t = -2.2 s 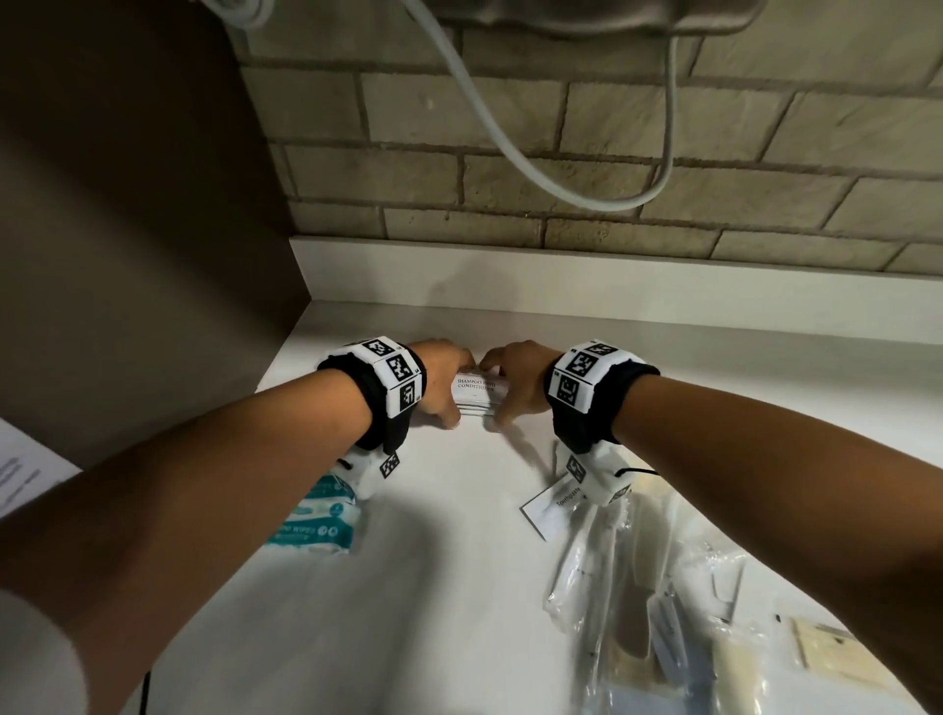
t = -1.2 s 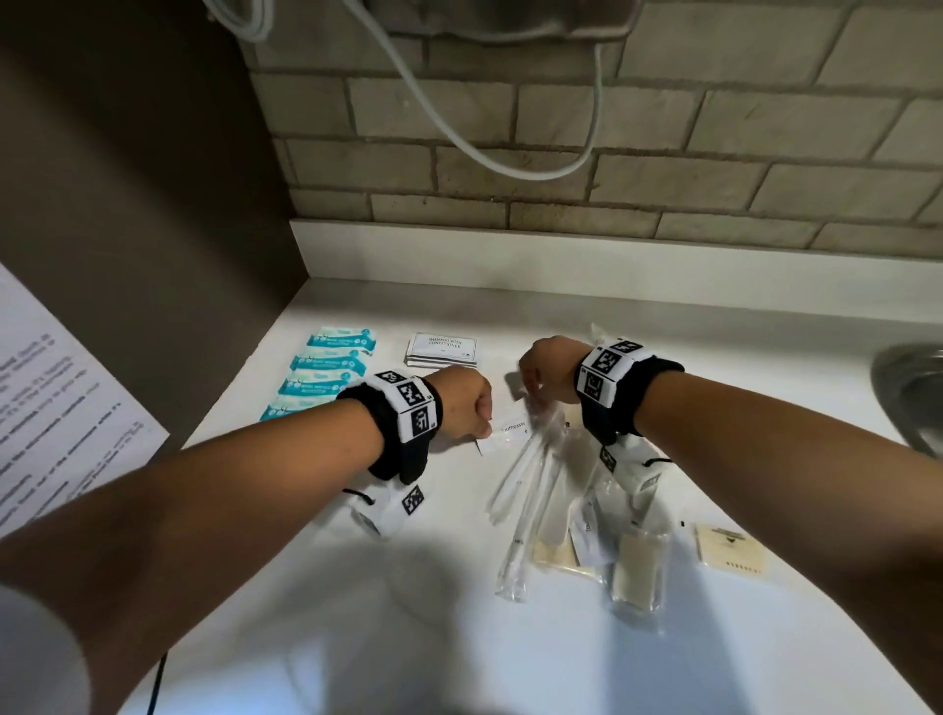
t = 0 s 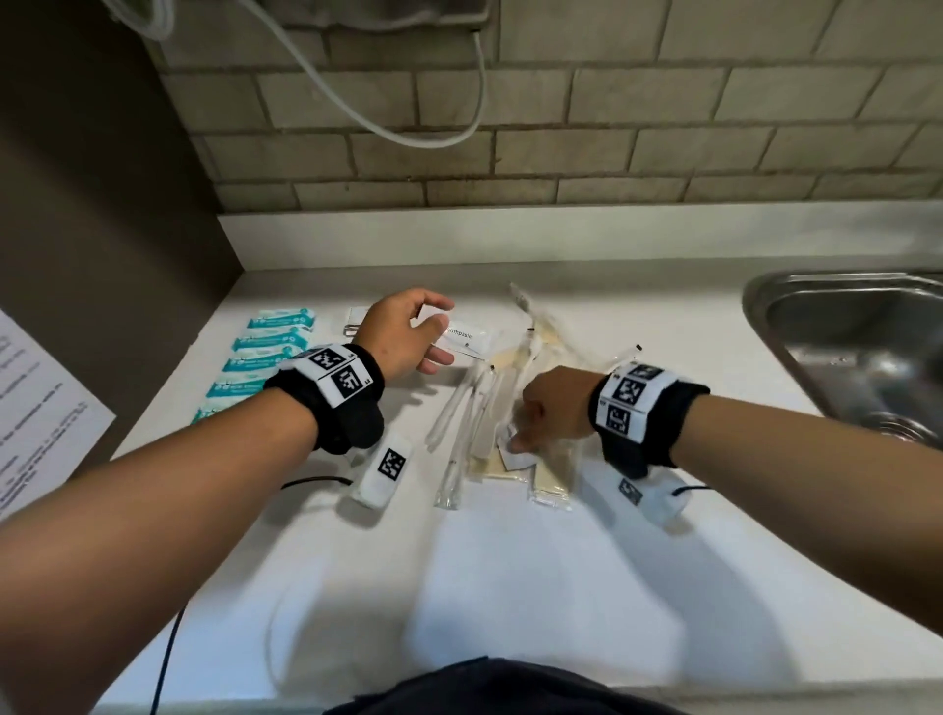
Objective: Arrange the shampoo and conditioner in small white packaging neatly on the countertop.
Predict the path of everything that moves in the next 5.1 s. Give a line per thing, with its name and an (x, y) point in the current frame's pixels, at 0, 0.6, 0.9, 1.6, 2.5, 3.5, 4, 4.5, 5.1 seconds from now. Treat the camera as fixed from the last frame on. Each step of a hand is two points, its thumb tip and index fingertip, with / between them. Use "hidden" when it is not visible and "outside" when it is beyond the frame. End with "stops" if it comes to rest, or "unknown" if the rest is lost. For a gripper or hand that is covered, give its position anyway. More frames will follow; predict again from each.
white shampoo sachets: (458, 339) (445, 323) (474, 337) (493, 302) (423, 291) (471, 288) (481, 288) (471, 292) (559, 291)
white shampoo sachet: (514, 447) (507, 389) (512, 322) hidden hidden hidden hidden hidden hidden
white shampoo sachet: hidden hidden hidden hidden (488, 381) (488, 381) (488, 381) (496, 383) (662, 306)
left hand: (446, 315)/(453, 304) (421, 306)/(434, 303) (463, 319)/(481, 318) (471, 286)/(482, 281) (403, 278)/(412, 271) (450, 273)/(461, 266) (460, 272)/(473, 266) (450, 276)/(463, 270) (541, 275)/(554, 268)
right hand: (506, 449)/(545, 443) (517, 388)/(510, 379) (503, 318)/(502, 297) (533, 317)/(536, 298) (519, 316)/(500, 316) (503, 390)/(509, 378) (511, 416)/(511, 392) (517, 402)/(509, 377) (654, 327)/(659, 322)

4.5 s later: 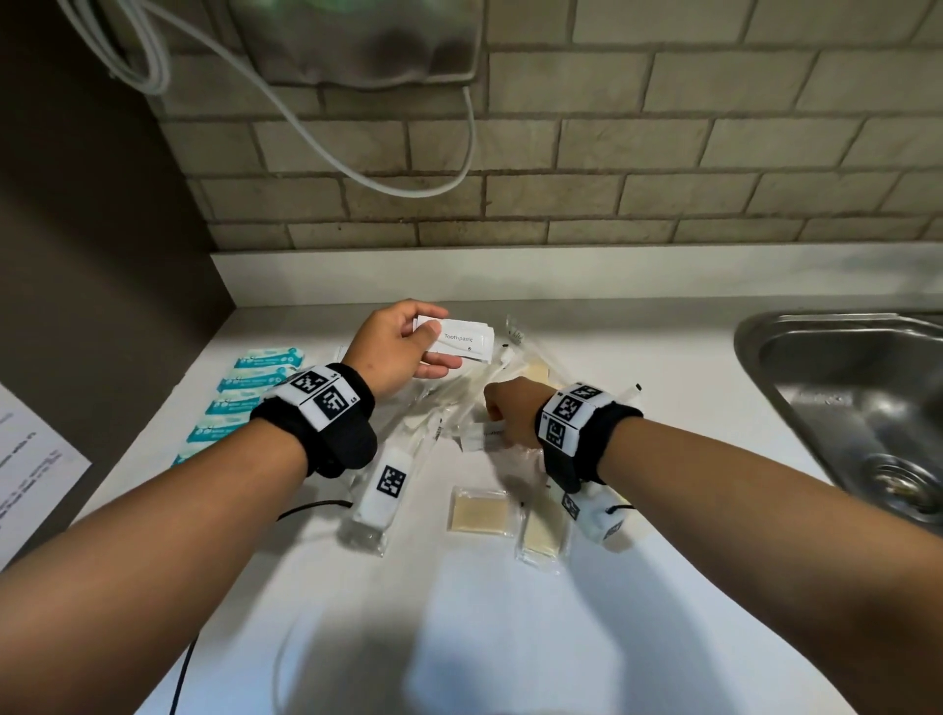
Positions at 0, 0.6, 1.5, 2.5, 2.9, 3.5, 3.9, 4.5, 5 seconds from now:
white shampoo sachets: (457, 339) (546, 338) (537, 367) (363, 367) (316, 374) (326, 366) (347, 386) (358, 408) (351, 445)
white shampoo sachet: (480, 433) (648, 357) (612, 357) (378, 327) hidden hidden hidden hidden hidden
toothbrush in clear wrapper: (404, 486) (404, 486) (404, 486) (404, 486) (404, 486) (404, 486) (424, 502) hidden hidden
left hand: (435, 324)/(449, 317) (527, 322)/(541, 315) (515, 352)/(534, 346) (350, 372)/(360, 350) (289, 370)/(324, 353) (308, 369)/(318, 349) (340, 383)/(349, 366) (348, 406)/(362, 382) (340, 445)/(333, 452)
right hand: (505, 448)/(497, 422) (643, 374)/(648, 367) (591, 371)/(596, 348) (394, 333)/(411, 325) (338, 373)/(336, 358) (341, 476)/(377, 362) (389, 506)/(389, 431) (369, 431)/(391, 369) (372, 451)/(376, 428)

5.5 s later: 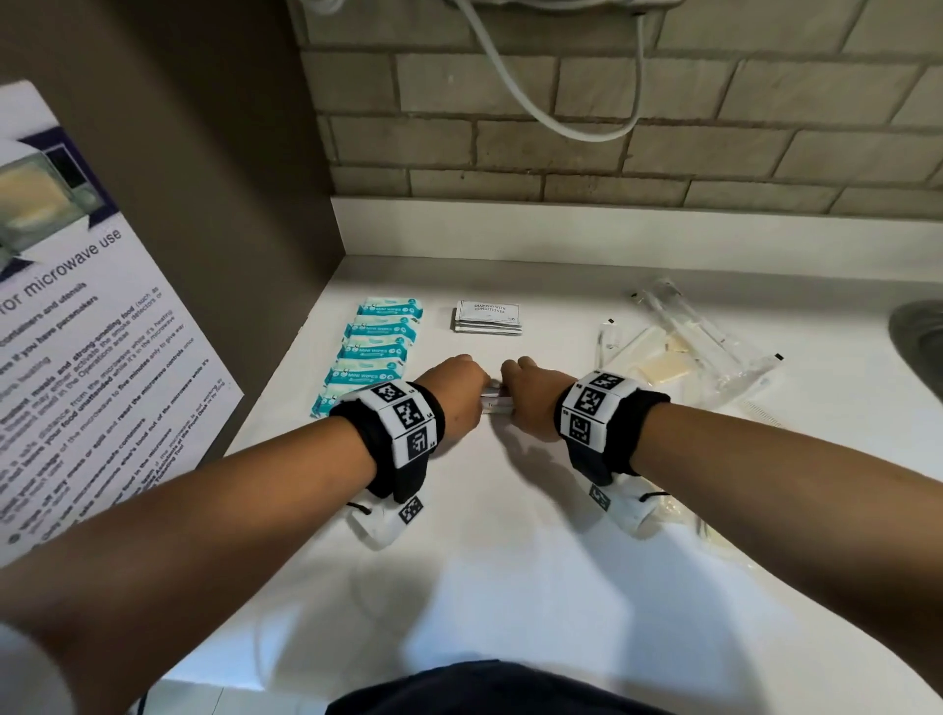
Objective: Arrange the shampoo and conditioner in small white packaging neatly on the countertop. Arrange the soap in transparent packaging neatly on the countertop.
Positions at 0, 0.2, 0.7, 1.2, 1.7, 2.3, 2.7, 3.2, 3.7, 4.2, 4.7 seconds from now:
white shampoo sachets: (495, 398) (493, 396) (497, 400) (495, 403) (482, 358) stops
soap bars in clear wrappers: (639, 484) (639, 484) (639, 484) (639, 484) (639, 484) (639, 484) (639, 484) (639, 484) (639, 484) (639, 484) (664, 483)
left hand: (475, 398)/(479, 400) (472, 404)/(473, 400) (473, 395)/(468, 401) (473, 398)/(468, 398) (467, 353)/(460, 340) (468, 346)/(464, 340) (472, 373)/(473, 334) (466, 369)/(470, 342) (478, 368)/(473, 326) (660, 467)/(639, 425) (664, 498)/(647, 448)
right hand: (508, 409)/(509, 388) (497, 412)/(507, 386) (518, 410)/(511, 393) (520, 405)/(514, 392) (511, 367)/(512, 352) (508, 359)/(505, 353) (495, 378)/(501, 352) (496, 367)/(502, 349) (510, 360)/(510, 330) (685, 363)/(671, 352) (679, 380)/(660, 364)

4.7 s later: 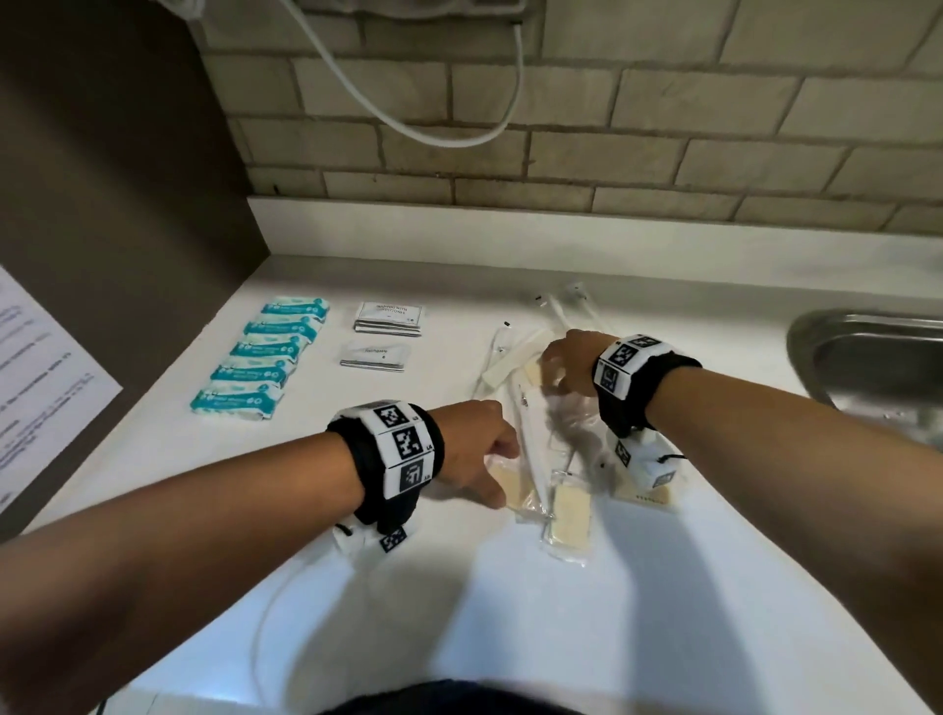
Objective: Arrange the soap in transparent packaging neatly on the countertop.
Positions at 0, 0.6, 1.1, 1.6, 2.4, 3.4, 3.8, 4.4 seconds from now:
soap bars in clear wrappers: (508, 484) (498, 445) (487, 392) (521, 404) (594, 395) (539, 396) (545, 392) (544, 312)
soap bar in clear wrapper: (569, 517) (569, 517) (569, 517) (569, 517) (569, 517) (565, 525) (572, 473) hidden
soap bar in clear wrapper: (536, 373) (535, 374) (535, 372) (581, 391) hidden hidden hidden hidden
left hand: (511, 499)/(513, 449) (493, 453)/(508, 422) (489, 385)/(497, 366) (523, 385)/(530, 383) (575, 384)/(596, 361) (518, 390)/(537, 370) (533, 388)/(561, 344) (539, 306)/(538, 294)
right hand: (561, 383)/(550, 367) (566, 387)/(549, 358) (556, 382)/(553, 366) (586, 389)/(578, 368) (650, 518)/(636, 476) (602, 539)/(557, 493) (592, 490)/(590, 459) (566, 350)/(570, 286)

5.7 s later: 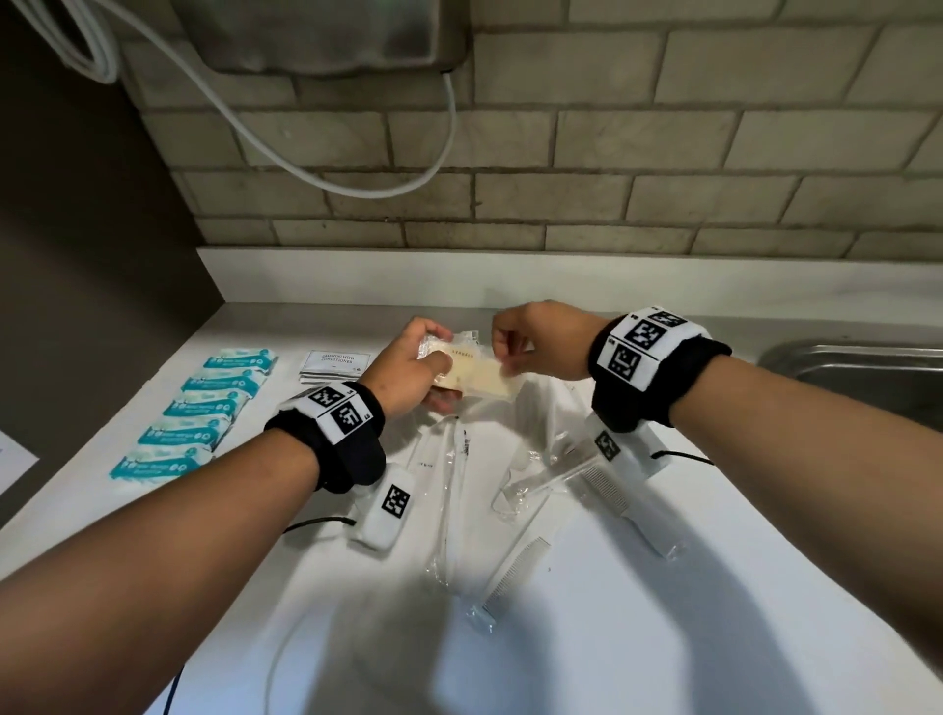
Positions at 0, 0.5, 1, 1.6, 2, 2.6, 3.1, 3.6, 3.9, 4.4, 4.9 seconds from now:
soap bars in clear wrappers: (467, 370) (419, 371) (342, 478) (324, 492) (320, 494) (319, 491) (297, 479) (287, 461) (284, 458) (278, 458) hidden
left hand: (447, 358)/(454, 339) (409, 384)/(419, 353) (329, 500)/(336, 472) (301, 505)/(317, 477) (296, 509)/(313, 477) (298, 507)/(302, 482) (274, 486)/(270, 447) (266, 459)/(260, 431) (267, 454)/(264, 419) (271, 454)/(259, 418) (389, 387)/(381, 369)
right hand: (506, 368)/(502, 359) (430, 386)/(435, 325) (354, 518)/(367, 468) (325, 521)/(343, 481) (319, 520)/(336, 481) (308, 519)/(337, 478) (313, 494)/(334, 463) (310, 476)/(320, 448) (309, 468)/(306, 461) (304, 467)/(319, 464) (452, 404)/(489, 402)

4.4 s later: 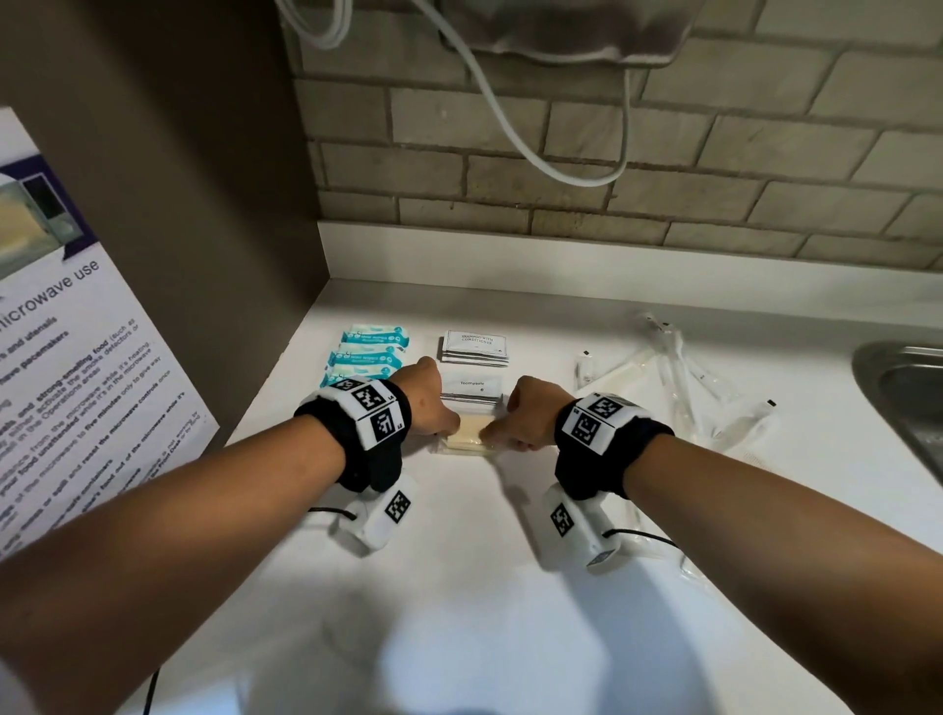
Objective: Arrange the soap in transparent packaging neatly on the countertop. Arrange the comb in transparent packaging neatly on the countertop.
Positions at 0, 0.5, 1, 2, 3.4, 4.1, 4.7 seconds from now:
white combs in clear wrappers: (619, 377) (619, 377) (636, 367) (664, 340) (673, 329) (627, 328) (575, 362)
left hand: (456, 428)/(435, 394) (575, 368)/(557, 351) (619, 399)/(594, 375) (665, 359)/(638, 358) (688, 331)/(666, 334) (640, 326)/(634, 339) (589, 362)/(579, 366)
right hand: (496, 441)/(514, 438) (627, 386)/(652, 385) (682, 390)/(703, 371) (774, 409)/(792, 410) (702, 361)/(711, 355) (665, 437)/(678, 418) (645, 456)/(681, 425)

